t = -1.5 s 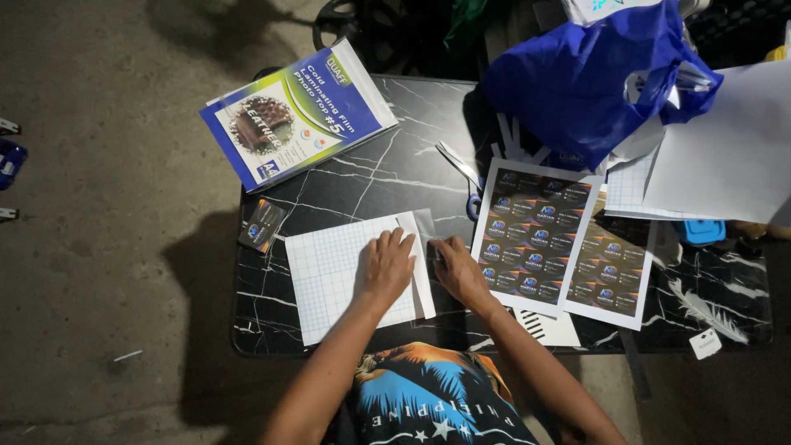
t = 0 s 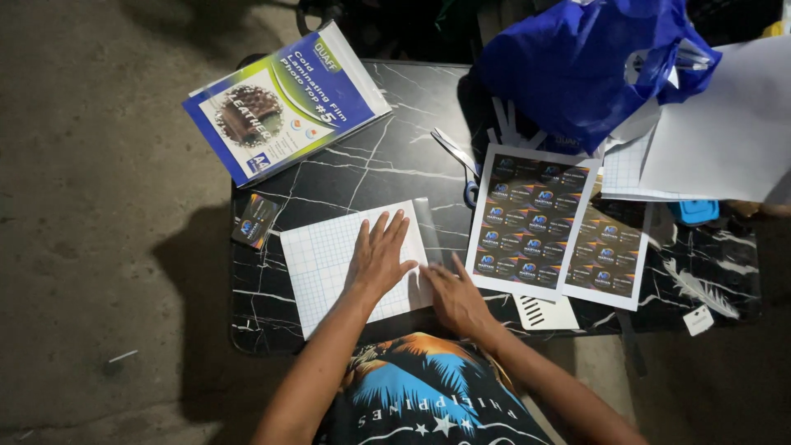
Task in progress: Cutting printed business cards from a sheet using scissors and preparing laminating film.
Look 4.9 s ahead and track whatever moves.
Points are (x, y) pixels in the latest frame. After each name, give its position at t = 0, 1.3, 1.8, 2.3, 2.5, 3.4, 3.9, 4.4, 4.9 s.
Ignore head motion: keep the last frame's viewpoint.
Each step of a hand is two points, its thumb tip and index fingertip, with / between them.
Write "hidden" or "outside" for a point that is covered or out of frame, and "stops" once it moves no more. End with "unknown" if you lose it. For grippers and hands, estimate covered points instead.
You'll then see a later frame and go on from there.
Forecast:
laminating film sheet with grid backing: (355, 267) (399, 248) (398, 244) (288, 248) (238, 279) (307, 269) (401, 270) (417, 260) (407, 254)
printed business card sheet: (530, 221) (530, 221) (530, 221) (529, 224) (536, 229) (402, 247) (392, 189) stops
left hand: (414, 266)/(405, 219) (450, 276)/(451, 258) (380, 276)/(396, 251) (181, 291)/(191, 288) (101, 341)/(101, 292) (204, 276)/(209, 272) (321, 234)/(329, 233) (359, 224)/(353, 213) (346, 203)/(345, 204)
right hand: (437, 298)/(424, 267) (469, 271)/(452, 257) (556, 223)/(570, 211) (585, 223)/(586, 224) (596, 235)/(598, 230) (444, 229)/(445, 231) (493, 230)/(478, 198) (459, 189)/(460, 189) (445, 184)/(446, 188)

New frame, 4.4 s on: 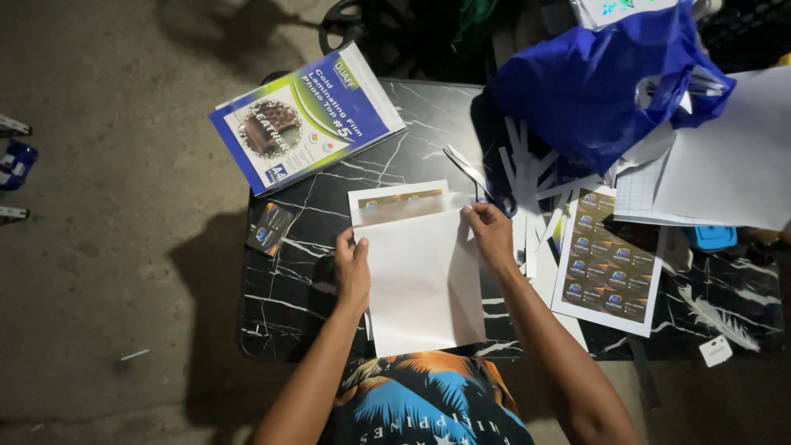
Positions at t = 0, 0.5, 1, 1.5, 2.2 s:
left hand: (364, 241)/(359, 230) (352, 219)/(352, 220) (350, 217)/(347, 221) stops
right hand: (465, 210)/(466, 210) (451, 205)/(452, 208) stops

